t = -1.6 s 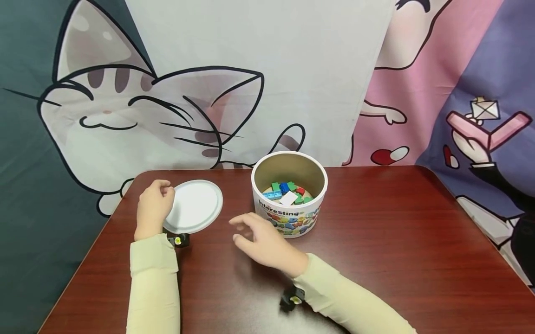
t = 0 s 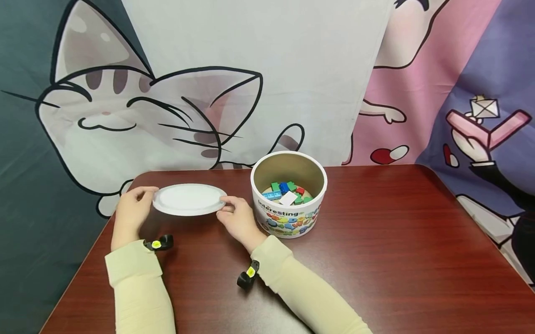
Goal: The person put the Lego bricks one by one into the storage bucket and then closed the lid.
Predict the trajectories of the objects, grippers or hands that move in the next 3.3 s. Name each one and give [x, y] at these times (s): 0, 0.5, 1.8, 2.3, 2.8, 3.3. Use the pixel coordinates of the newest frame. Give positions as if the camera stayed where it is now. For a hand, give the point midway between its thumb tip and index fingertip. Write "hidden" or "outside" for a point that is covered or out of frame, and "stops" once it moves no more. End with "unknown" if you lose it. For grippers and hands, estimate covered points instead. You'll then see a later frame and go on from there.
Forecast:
white round bucket lid: [190, 199] [181, 183] [276, 160] [291, 175] stops
left hand: [149, 188] [141, 169] [236, 166] [263, 178] stops
right hand: [217, 206] [218, 195] [316, 156] [329, 160] [319, 174] [324, 170]

